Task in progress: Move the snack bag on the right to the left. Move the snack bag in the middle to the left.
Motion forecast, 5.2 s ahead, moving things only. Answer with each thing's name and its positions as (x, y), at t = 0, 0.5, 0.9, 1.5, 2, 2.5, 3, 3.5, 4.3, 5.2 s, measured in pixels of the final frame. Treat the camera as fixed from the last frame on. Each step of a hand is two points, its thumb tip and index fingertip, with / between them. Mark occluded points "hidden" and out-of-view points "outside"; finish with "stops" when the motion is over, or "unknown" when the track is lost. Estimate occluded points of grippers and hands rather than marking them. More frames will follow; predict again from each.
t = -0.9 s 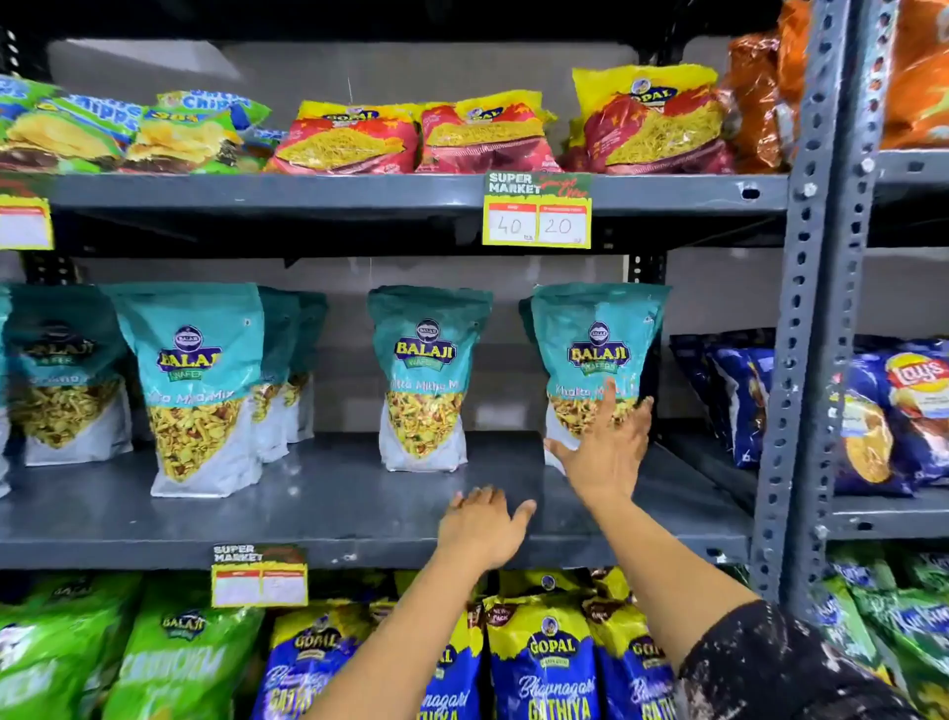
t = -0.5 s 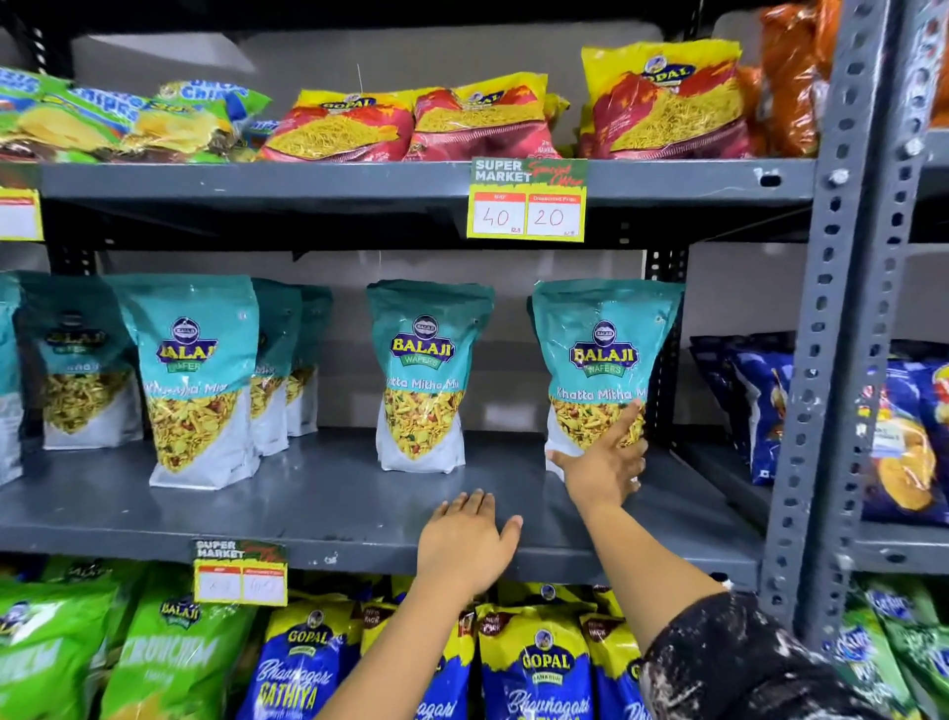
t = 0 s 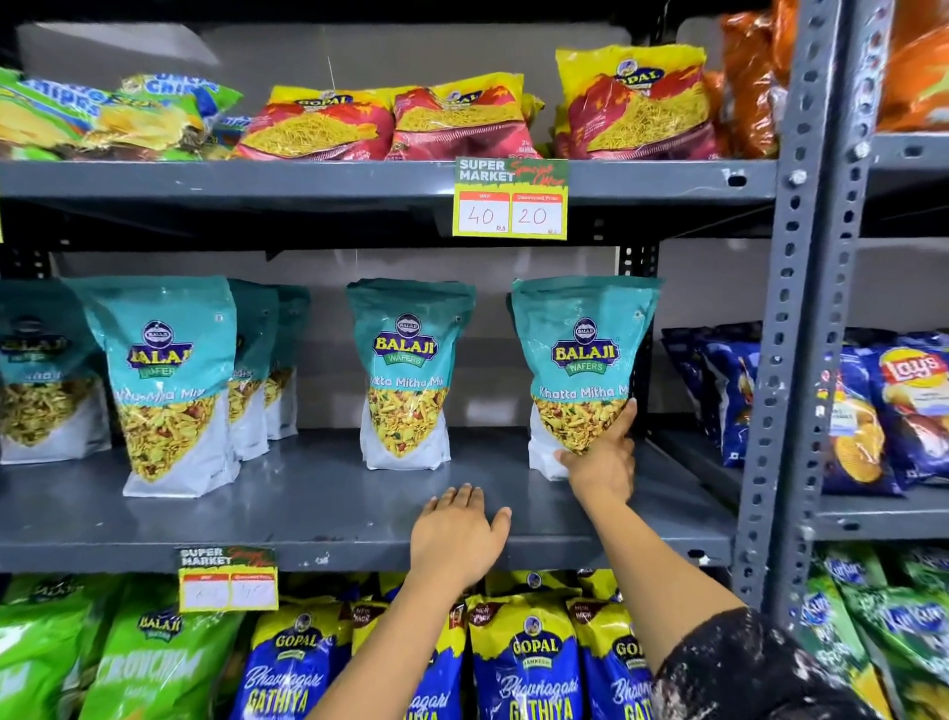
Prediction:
teal Balaji snack bag: (583, 374) (595, 386) (609, 394) (609, 393) (618, 395) stops
teal Balaji snack bag: (408, 376) (408, 376) (408, 376) (408, 376) (408, 376) (408, 376) (404, 374) (395, 385) (381, 402) (387, 388)
left hand: (503, 507)/(474, 483) (502, 507)/(473, 485) (503, 507)/(474, 487) (503, 507)/(474, 487) (397, 505)/(374, 482) (325, 501)/(315, 475) (324, 500)/(315, 475) (308, 498)/(312, 476) stops
right hand: (561, 453)/(637, 407) (570, 479)/(638, 459) (580, 492)/(652, 472) (580, 490)/(656, 470) (427, 470)/(475, 412) (358, 444)/(395, 383) (369, 442)/(407, 383) (357, 471)/(400, 400) (334, 509)/(386, 424) (334, 498)/(357, 426)

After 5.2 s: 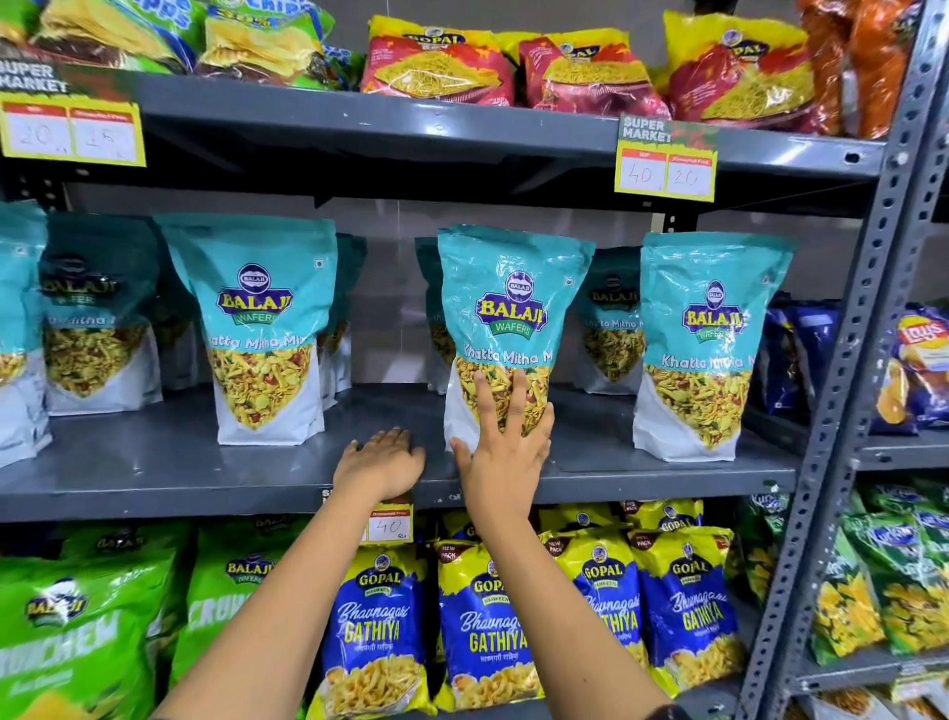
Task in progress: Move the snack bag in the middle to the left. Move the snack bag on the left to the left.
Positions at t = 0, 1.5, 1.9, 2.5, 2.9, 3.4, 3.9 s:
teal Balaji snack bag: (258, 330) (258, 330) (264, 328) (247, 336) (239, 337) (241, 338) (233, 339)
left hand: (417, 446)/(405, 426) (198, 463)/(205, 449) (190, 452)/(185, 430) stops
right hand: (455, 441)/(485, 373) (232, 416)/(276, 343) (220, 415)/(265, 337) (206, 435)/(244, 347) (195, 438)/(235, 349) (196, 441)/(239, 353) (190, 446)/(226, 362)

